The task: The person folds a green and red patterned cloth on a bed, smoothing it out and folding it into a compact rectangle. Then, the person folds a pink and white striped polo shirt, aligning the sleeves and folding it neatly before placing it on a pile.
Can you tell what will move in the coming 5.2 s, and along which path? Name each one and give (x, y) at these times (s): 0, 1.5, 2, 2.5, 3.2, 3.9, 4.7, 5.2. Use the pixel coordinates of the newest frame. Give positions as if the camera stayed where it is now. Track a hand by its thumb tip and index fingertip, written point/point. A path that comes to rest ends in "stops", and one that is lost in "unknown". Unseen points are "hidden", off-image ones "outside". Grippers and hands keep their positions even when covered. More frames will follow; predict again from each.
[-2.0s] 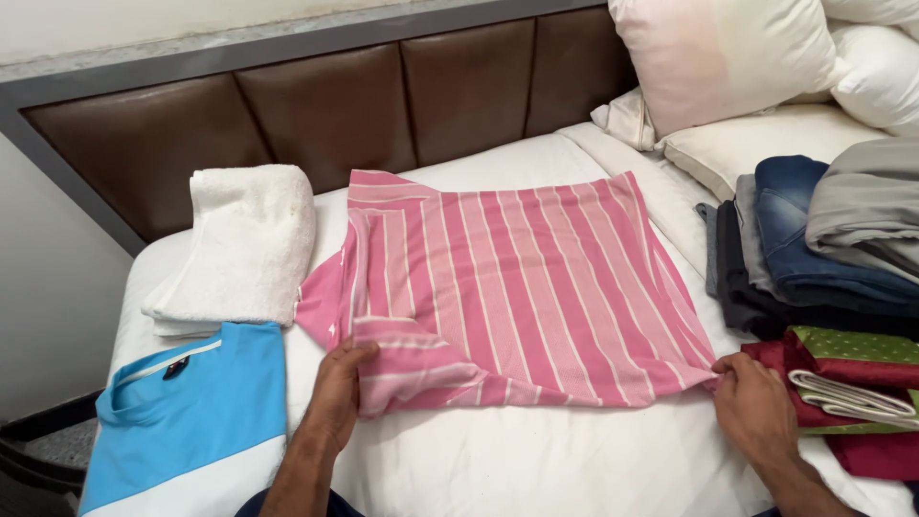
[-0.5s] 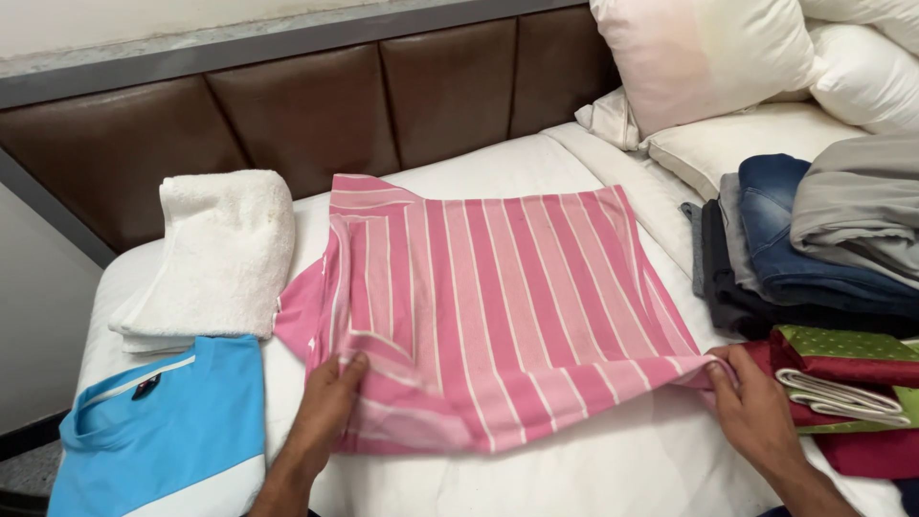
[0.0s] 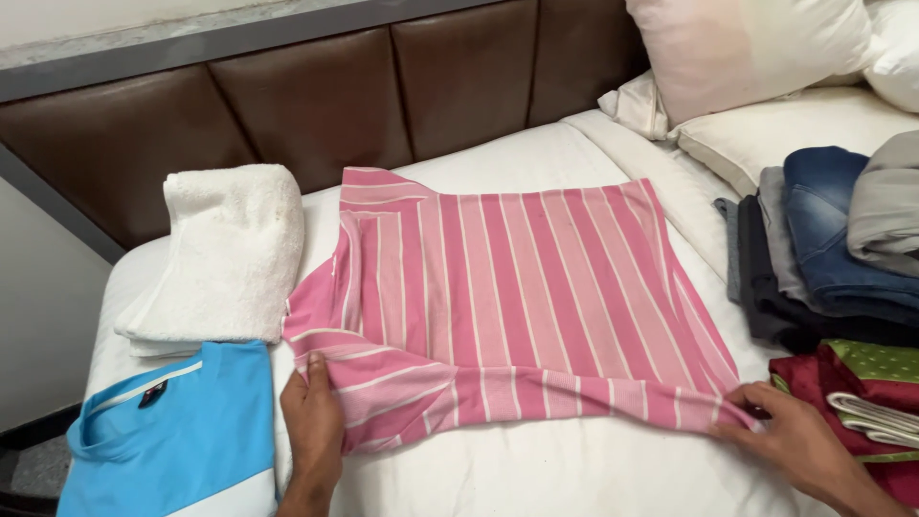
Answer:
pink and white striped polo shirt: (503, 313) (508, 335) (510, 332) (516, 323) (513, 339) (512, 331) stops
left hand: (314, 353)/(331, 355) (335, 357)/(323, 353) (347, 355)/(328, 340) (319, 355)/(334, 364) (337, 351)/(345, 347) (310, 339)/(309, 327) (329, 328)/(313, 317) (336, 304)/(317, 315)
right hand: (716, 417)/(725, 409) (741, 367)/(753, 357) (727, 371)/(760, 351) (767, 370)/(758, 361) (734, 388)/(732, 373) (728, 368)/(746, 363) (708, 371)/(741, 331) (634, 368)/(640, 348)

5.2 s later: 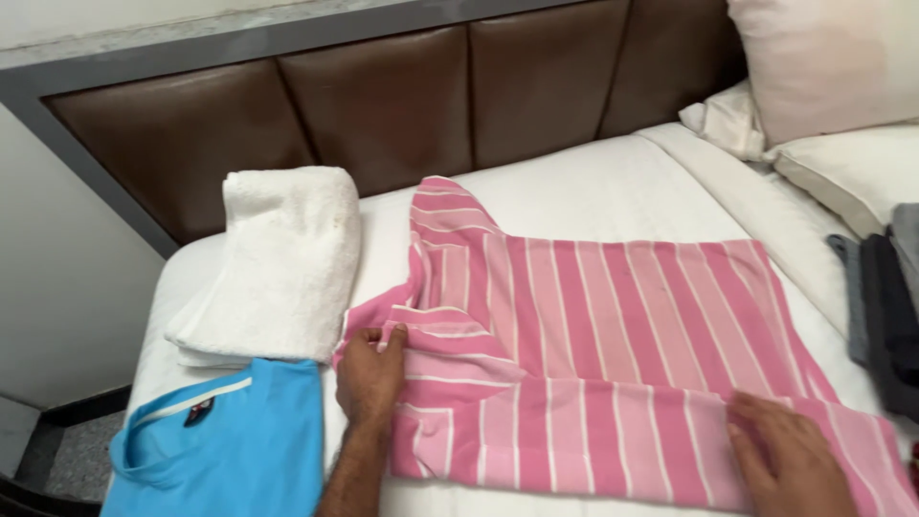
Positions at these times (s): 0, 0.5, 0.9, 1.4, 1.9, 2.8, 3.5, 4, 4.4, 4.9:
pink and white striped polo shirt: (589, 366) (568, 356) (567, 352) (569, 357) (578, 368) (589, 362) (585, 351) (576, 342) (584, 335) (579, 350)
left hand: (402, 327)/(379, 334) (414, 309)/(408, 314) (406, 291)/(408, 290) (384, 325)/(395, 329) (403, 375)/(392, 399) (429, 341)/(414, 314) (366, 312)/(356, 301) (421, 244)/(393, 237) (435, 209)/(411, 223) (404, 201)/(406, 213)
right hand: (729, 431)/(734, 408) (501, 330)/(501, 338) (496, 333)/(501, 332) (507, 357)/(509, 349) (510, 436)/(511, 425) (598, 401)/(607, 361) (661, 353)/(665, 318) (688, 299)/(696, 272) (718, 265)/(719, 243) (799, 313)/(796, 299)

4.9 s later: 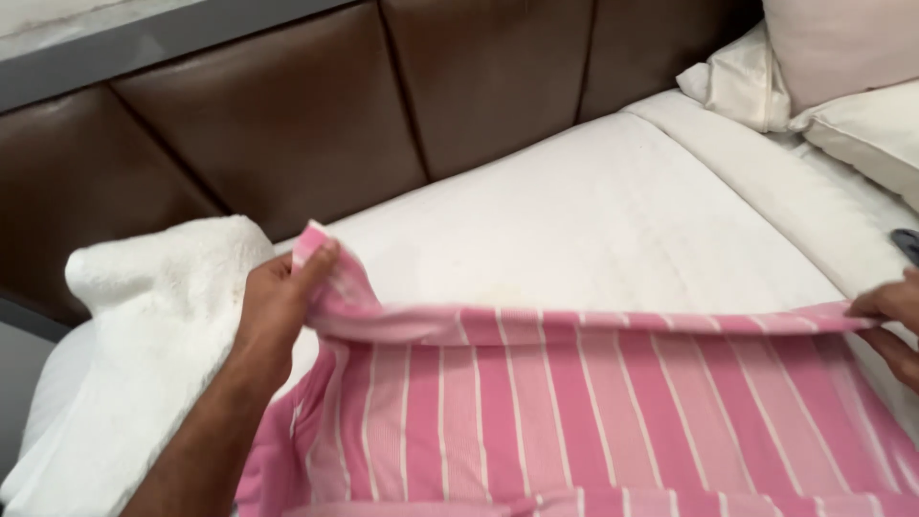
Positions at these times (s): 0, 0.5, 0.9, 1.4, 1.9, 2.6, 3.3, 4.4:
pink and white striped polo shirt: (582, 424) (598, 491) outside outside outside outside outside outside
left hand: (325, 261)/(333, 274) (281, 466)/(294, 475) (282, 498)/(294, 481) (338, 466)/(344, 489) (335, 457)/(366, 446) (323, 487)/(281, 455) (349, 500)/(304, 495) outside/(310, 449)
right hand: (852, 330)/(847, 314) (897, 452)/(881, 435) outside outside/(640, 508) (452, 514)/(427, 461) (450, 516)/(430, 461) outside/(398, 467) (394, 498)/(378, 445)

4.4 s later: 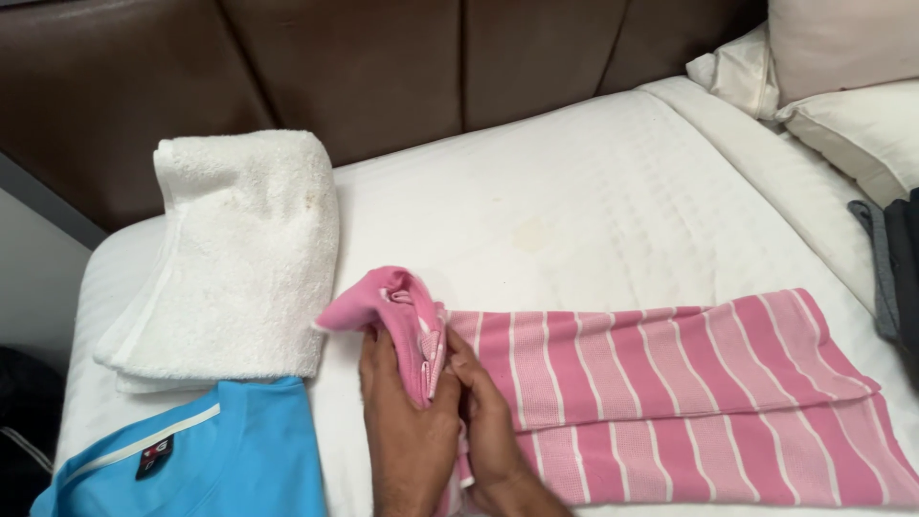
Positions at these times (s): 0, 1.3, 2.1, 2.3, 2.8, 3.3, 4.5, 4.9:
pink and white striped polo shirt: (625, 402) (672, 411) (686, 415) (678, 414) (668, 411) (643, 399) (690, 400) (698, 402)
left hand: (449, 371)/(394, 314) (598, 435)/(596, 399) (489, 379)/(462, 336) (455, 371)/(418, 368) (487, 375)/(432, 368) (485, 371)/(443, 324) (576, 479)/(585, 430) (617, 478)/(589, 440)
right hand: (467, 354)/(440, 326) (597, 337)/(579, 342) (577, 359)/(577, 313) (526, 403)/(531, 343) (514, 383)/(516, 333) (502, 345)/(478, 323) (620, 350)/(611, 355) (627, 363)/(655, 315)

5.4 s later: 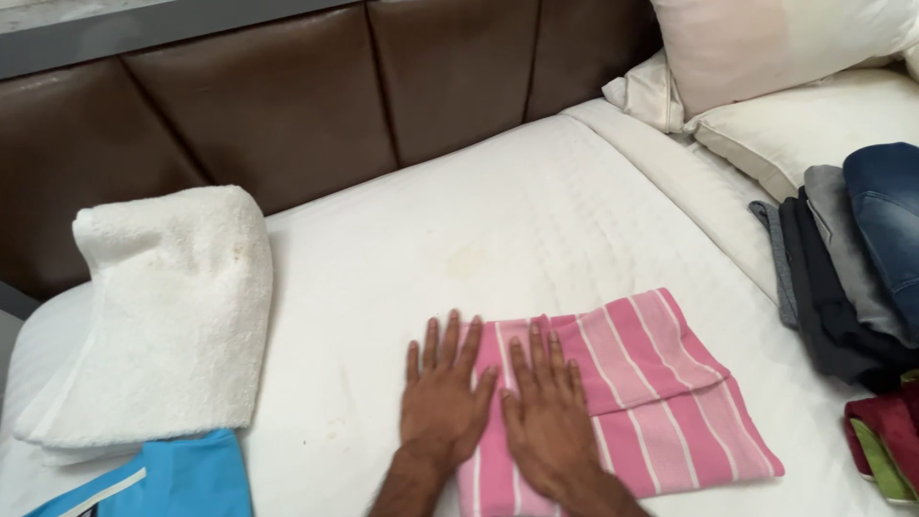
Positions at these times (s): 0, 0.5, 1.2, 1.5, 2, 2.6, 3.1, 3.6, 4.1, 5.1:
pink and white striped polo shirt: (610, 402) (597, 404) (584, 410) (539, 410) (564, 408) (571, 409) stops
left hand: (500, 369)/(479, 321) (503, 425)/(438, 391) (487, 425)/(448, 390) (449, 416)/(418, 373) (526, 403)/(510, 346) (592, 415)/(562, 355) (611, 408)/(574, 348) (578, 386)/(553, 342) (574, 406)/(530, 360) (583, 436)/(540, 382)
right hand: (503, 388)/(515, 335) (502, 383)/(506, 331) (493, 393)/(513, 348) (447, 373)/(462, 343) (580, 344)/(524, 346) (591, 366)/(583, 366) (605, 379)/(610, 339) (585, 393)/(589, 345) (592, 404)/(610, 357) (628, 442)/(625, 386)

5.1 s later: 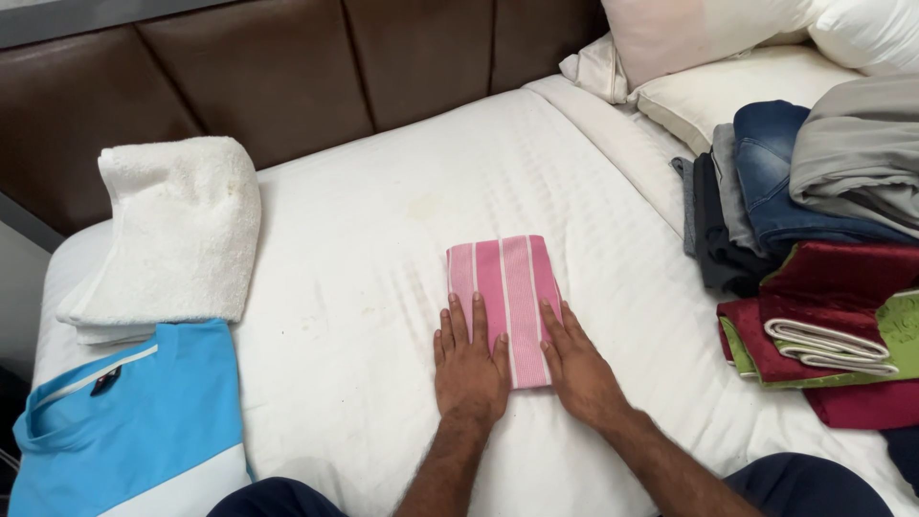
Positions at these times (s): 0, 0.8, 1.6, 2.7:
pink and white striped polo shirt: (507, 312) (507, 316) (592, 329) outside
left hand: (504, 335)/(474, 295) (485, 284)/(468, 289) (578, 293)/(555, 266) (897, 393)/(916, 332)
right hand: (542, 341)/(545, 299) (526, 296)/(543, 298) (619, 301)/(607, 288) outside

